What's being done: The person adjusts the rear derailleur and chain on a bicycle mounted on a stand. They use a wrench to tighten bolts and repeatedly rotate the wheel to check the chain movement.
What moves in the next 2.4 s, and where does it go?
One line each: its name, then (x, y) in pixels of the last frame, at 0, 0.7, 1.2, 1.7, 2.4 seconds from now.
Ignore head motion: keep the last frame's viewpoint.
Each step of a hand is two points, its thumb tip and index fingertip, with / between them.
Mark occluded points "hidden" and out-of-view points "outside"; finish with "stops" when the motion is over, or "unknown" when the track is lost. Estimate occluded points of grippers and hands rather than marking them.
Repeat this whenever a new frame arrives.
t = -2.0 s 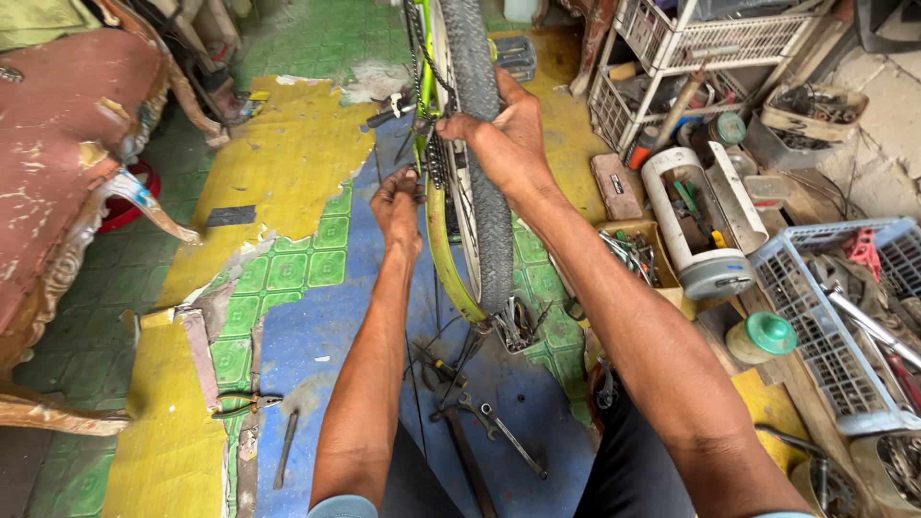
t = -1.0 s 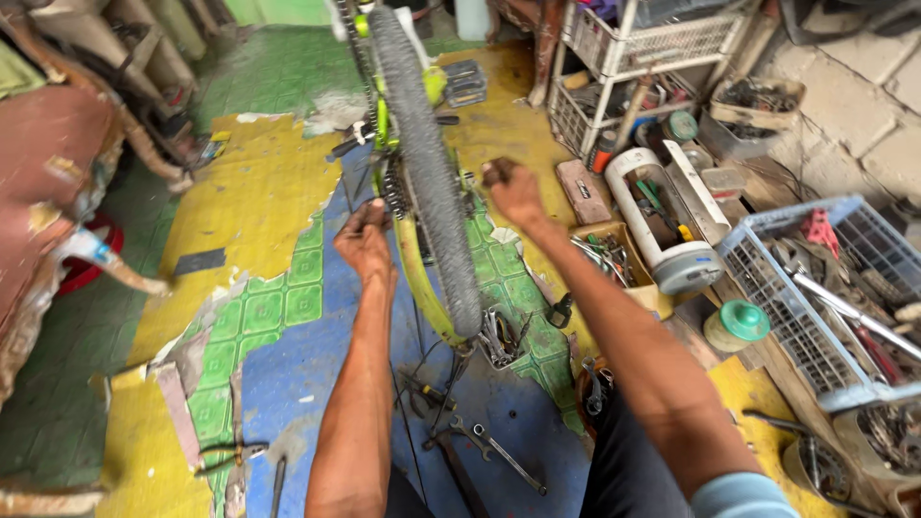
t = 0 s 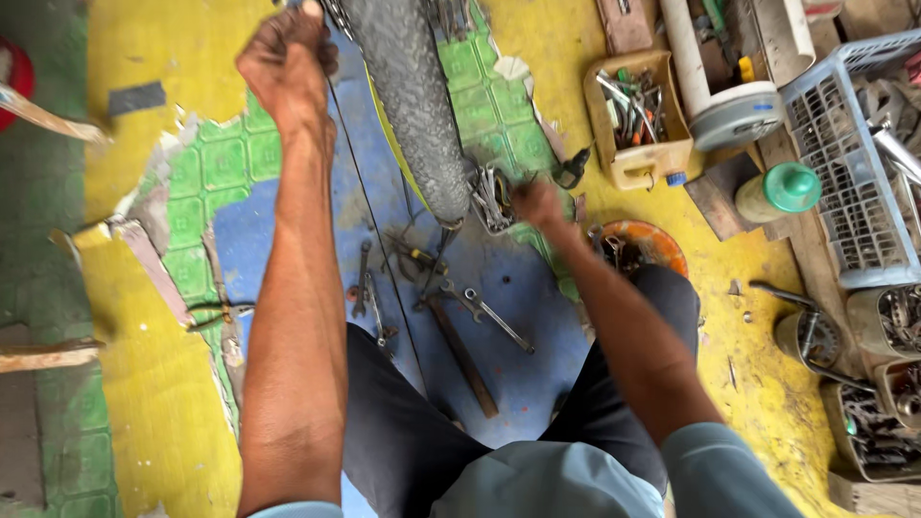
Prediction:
green bicycle with knobby tire: (403, 79) outside outside outside outside
left hand: outside/(314, 10) (316, 7)/(305, 18) outside outside outside
right hand: (503, 181)/(509, 189) (503, 254)/(507, 255) outside outside outside

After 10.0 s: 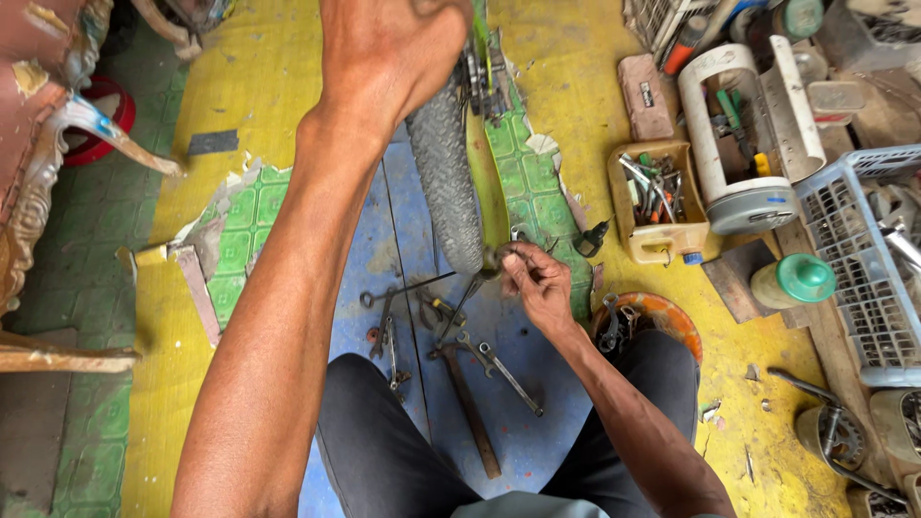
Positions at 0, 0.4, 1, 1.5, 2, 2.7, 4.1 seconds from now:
green bicycle with knobby tire: (446, 115) (447, 100) (444, 86) (445, 91) (444, 96) stops
thin black metal stay rod: (501, 256) (516, 190) (505, 161) (509, 148) (502, 141) (518, 116) (511, 110)
left hand: (445, 4)/(421, 2) (442, 4)/outside outside outside outside outside outside
right hand: (508, 259)/(502, 251) (508, 219)/(502, 220) (501, 195)/(497, 199) (502, 185)/(495, 195) (501, 150)/(512, 129) (516, 111)/(520, 107) (510, 86)/(515, 94)

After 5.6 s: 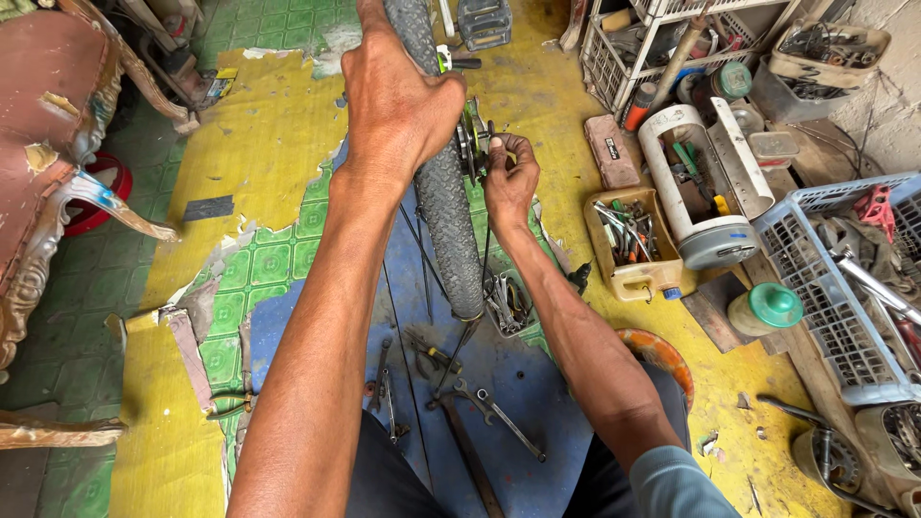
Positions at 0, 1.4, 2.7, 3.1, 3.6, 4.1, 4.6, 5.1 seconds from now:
thin black metal stay rod: (488, 216) (485, 216) (482, 230) (493, 232) (486, 223) (479, 231) (479, 251) (478, 250)
right hand: (497, 140)/(495, 145) (494, 156)/(489, 149) (499, 199)/(486, 197) (496, 180)/(496, 178) (491, 172)/(492, 170) (482, 178)/(482, 179) (484, 200)/(483, 172) (484, 200)/(481, 173)

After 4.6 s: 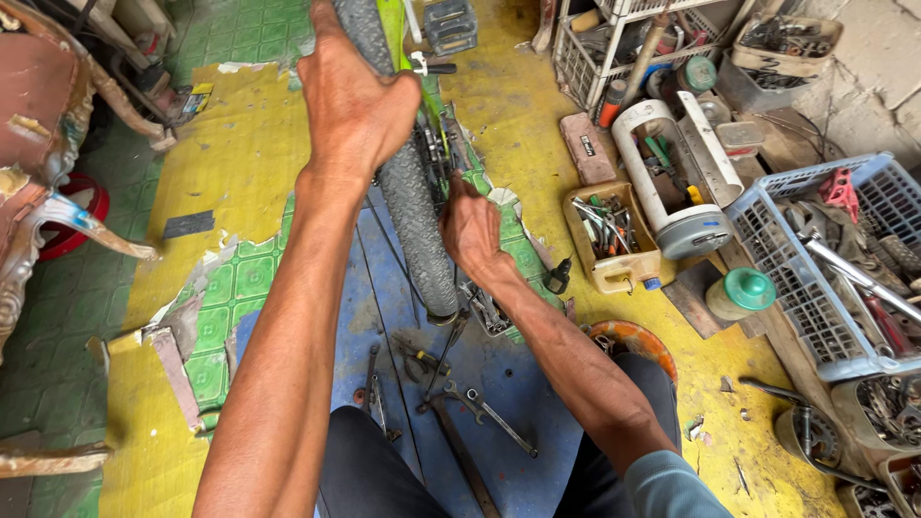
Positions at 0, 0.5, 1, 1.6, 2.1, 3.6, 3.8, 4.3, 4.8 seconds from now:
thin black metal stay rod: (456, 252) (456, 250) (465, 223) (470, 181) (471, 183) (462, 220) (464, 217) (466, 211) (466, 227)
left hand: (394, 75)/outside (393, 77)/(313, 1) (399, 76)/(323, 3) (408, 73)/(364, 42) (410, 73)/(370, 41) (402, 79)/outside stops
right hand: (459, 201)/(456, 174) (458, 201)/(454, 174) (471, 194)/(469, 184) (474, 197)/(473, 186) (491, 213)/(486, 201) (467, 163)/(463, 153) (469, 158)/(465, 155) (483, 164)/(475, 158) (483, 183)/(474, 173)

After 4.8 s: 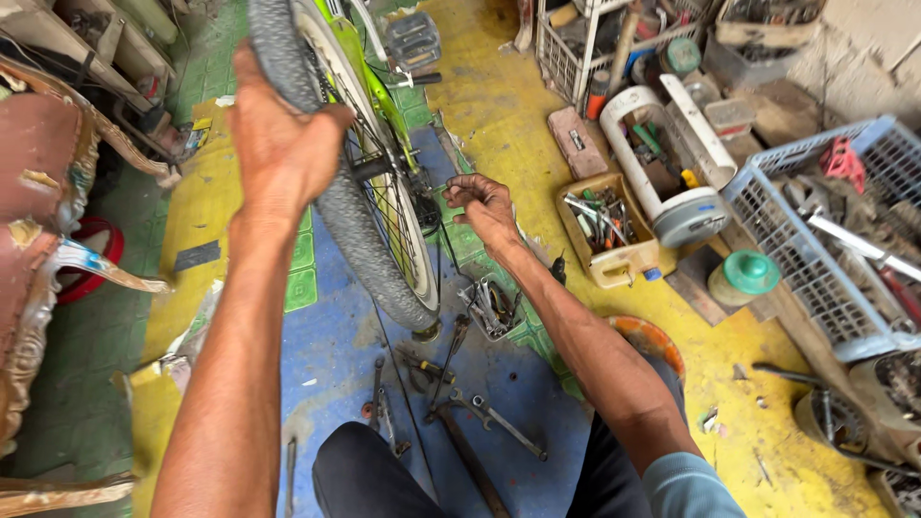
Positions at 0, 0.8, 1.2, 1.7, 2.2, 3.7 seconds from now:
green bicycle with knobby tire: (371, 165) (373, 167) (370, 178) (368, 185) (373, 185) (369, 177)
left hand: (338, 110)/(257, 36) (336, 111)/(259, 41) (344, 113)/(257, 51) (367, 94)/(307, 63) (359, 99)/(308, 64) (342, 106)/(250, 39)
right hand: (458, 193)/(449, 183) (442, 193)/(441, 168) (440, 179)/(443, 172) (465, 183)/(457, 175) (462, 197)/(454, 180) (455, 204)/(446, 191)

